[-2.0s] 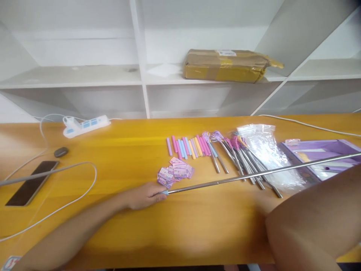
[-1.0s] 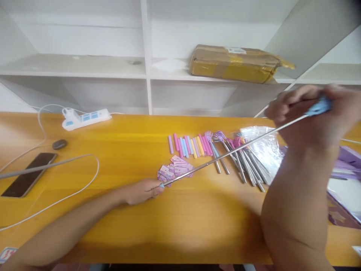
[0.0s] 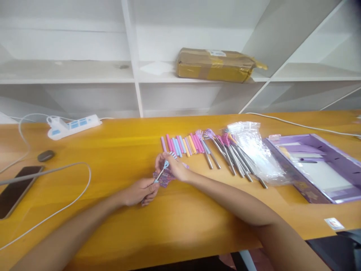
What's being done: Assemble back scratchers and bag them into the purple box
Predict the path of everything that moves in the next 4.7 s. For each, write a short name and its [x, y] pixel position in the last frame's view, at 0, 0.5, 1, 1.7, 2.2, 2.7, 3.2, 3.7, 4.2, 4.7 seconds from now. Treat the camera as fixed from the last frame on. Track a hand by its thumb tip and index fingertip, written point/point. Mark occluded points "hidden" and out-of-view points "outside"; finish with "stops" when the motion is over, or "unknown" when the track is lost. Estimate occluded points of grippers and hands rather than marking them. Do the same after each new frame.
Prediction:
blue telescopic back scratcher: [160, 174] [164, 176] [161, 176] [155, 169] [153, 162] [162, 153] [167, 163] [167, 160] [162, 163] [160, 161]
clear plastic bag: hidden hidden [254, 147] [224, 140] [150, 171] [152, 169] [121, 154] [123, 154] [129, 155] [126, 156]
left hand: [160, 185]/[152, 193] [160, 185]/[157, 193] [159, 183]/[155, 191] [156, 178]/[157, 175] [156, 179]/[157, 168] [154, 173]/[153, 177] [126, 149]/[126, 153] [127, 150]/[128, 153] [134, 153]/[135, 155] [139, 157]/[139, 156]
right hand: [163, 151]/[158, 169] [218, 149]/[224, 161] [248, 144]/[253, 144] [222, 138]/[225, 140] [157, 156]/[158, 162] [162, 148]/[162, 154] [164, 166]/[175, 174] [163, 161]/[169, 163] [159, 166]/[166, 165] [166, 166]/[174, 164]

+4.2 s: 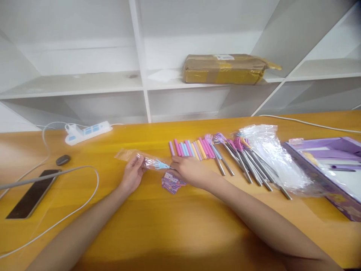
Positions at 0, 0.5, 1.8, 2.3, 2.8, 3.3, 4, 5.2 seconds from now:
blue telescopic back scratcher: [171, 168] [169, 166] [155, 165] [151, 164] [148, 160] [146, 156] [148, 156] [145, 157]
clear plastic bag: [138, 160] [135, 160] [138, 155] [134, 152] [143, 153] [145, 156] [145, 153] [141, 153]
left hand: [143, 157]/[144, 159] [148, 161]/[147, 160] [149, 161]/[149, 161] [151, 163]/[153, 163] [165, 186]/[164, 182] [158, 172]/[159, 171] [155, 173]/[158, 177] [163, 179]/[164, 178]
right hand: [168, 171]/[175, 170] [175, 171]/[183, 169] [179, 180]/[184, 183] [173, 179]/[177, 181] [165, 189]/[170, 177] [164, 194]/[167, 173] [162, 177]/[165, 178] [159, 179]/[170, 180]

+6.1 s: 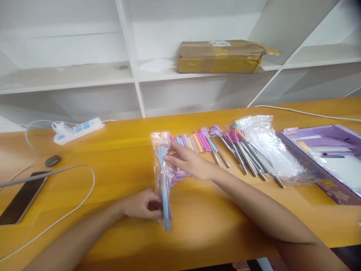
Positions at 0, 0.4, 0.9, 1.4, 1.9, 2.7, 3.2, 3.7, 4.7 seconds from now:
blue telescopic back scratcher: [164, 187] [171, 209] [174, 224] [173, 225] [173, 225] [173, 225] [171, 223] [170, 223] [173, 224]
clear plastic bag: [163, 181] [171, 206] [172, 219] [172, 220] [170, 220] [171, 220] [168, 218] [168, 219] [171, 220]
small purple label card: hidden hidden hidden [178, 164] [176, 165] [162, 176] [159, 167] [162, 158] [164, 167]
left hand: [167, 216]/[170, 223] [171, 213]/[176, 209] [160, 178]/[161, 179] [157, 175]/[155, 180] [157, 172]/[157, 180] [154, 173]/[158, 180] [156, 175]/[151, 171] [155, 175]/[159, 163] [146, 171]/[159, 164]
right hand: [163, 159]/[160, 149] [161, 166]/[160, 166] [164, 178]/[159, 170] [186, 174]/[186, 169] [181, 168]/[183, 169] [166, 173]/[167, 172] [164, 167]/[168, 166] [168, 156]/[167, 159] [168, 162]/[165, 163]

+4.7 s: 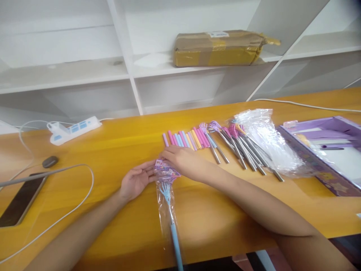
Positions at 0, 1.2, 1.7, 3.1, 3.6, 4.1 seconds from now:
blue telescopic back scratcher: [172, 221] [172, 222] [172, 222] [170, 227] [167, 229] [166, 236]
clear plastic bag: [170, 217] [170, 218] [170, 218] [169, 222] [166, 224] [164, 231]
small purple label card: [162, 165] [162, 174] [164, 174] [162, 178] [163, 180] [163, 188]
left hand: [143, 169]/[157, 161] [145, 170]/[159, 162] [149, 171]/[157, 163] [162, 177]/[166, 175] [164, 181]/[167, 179] [165, 210]/[167, 193]
right hand: [166, 159]/[163, 161] [166, 167]/[167, 168] [165, 164]/[164, 159] [170, 181]/[171, 184] [177, 186]/[181, 192] [170, 258]/[169, 239]

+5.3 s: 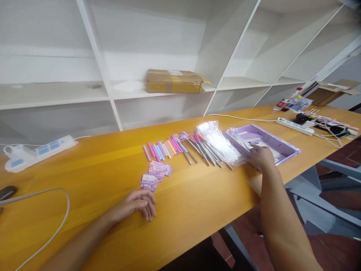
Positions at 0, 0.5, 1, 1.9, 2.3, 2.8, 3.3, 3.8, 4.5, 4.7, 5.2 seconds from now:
pink telescopic back scratcher: hidden hidden hidden [208, 149] [206, 148] [202, 143] [155, 151] [152, 141] [145, 141] [147, 143] [142, 160]
pink handle sleeve: [151, 150] [151, 150] [151, 150] [151, 150] [151, 150] [151, 150] [145, 150] [139, 151] [131, 213] [137, 198] [135, 202]
left hand: [149, 201]/[155, 205] [150, 202]/[154, 205] [150, 202]/[154, 205] [148, 203]/[154, 205] [148, 203]/[154, 204] [150, 204]/[155, 205] [151, 205]/[155, 207] [146, 192]/[153, 185] [149, 192]/[145, 202] [151, 201]/[137, 204] [146, 200]/[136, 205]
right hand: [251, 147]/[250, 147] [250, 150]/[246, 148] [250, 139]/[243, 138] [204, 147]/[205, 148] [204, 148]/[205, 149] [196, 139]/[195, 140] [148, 146]/[152, 146] [144, 143]/[151, 147] [134, 144]/[146, 151] [137, 140]/[151, 150] [134, 156]/[147, 167]

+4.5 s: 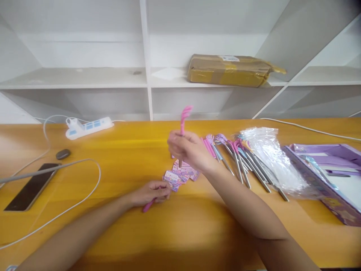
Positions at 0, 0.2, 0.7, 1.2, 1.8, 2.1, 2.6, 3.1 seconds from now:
pink telescopic back scratcher: [182, 136] [184, 139] [176, 158] [173, 161] [174, 165] [174, 165] [173, 171] [173, 166]
pink handle sleeve: [150, 204] [157, 190] [154, 193] [154, 193] stops
left hand: [171, 190]/[164, 197] [171, 199]/[157, 196] [165, 195]/[155, 197] [165, 197]/[153, 199] [164, 196]/[151, 198] [164, 195]/[152, 197] [163, 195]/[152, 199] [162, 197]/[152, 200]
right hand: [168, 137]/[179, 147] [173, 134]/[185, 148] [168, 152]/[178, 166] [162, 161]/[172, 170] [166, 165]/[175, 174] [165, 164]/[175, 174] [161, 170]/[173, 184] [160, 164]/[172, 178]

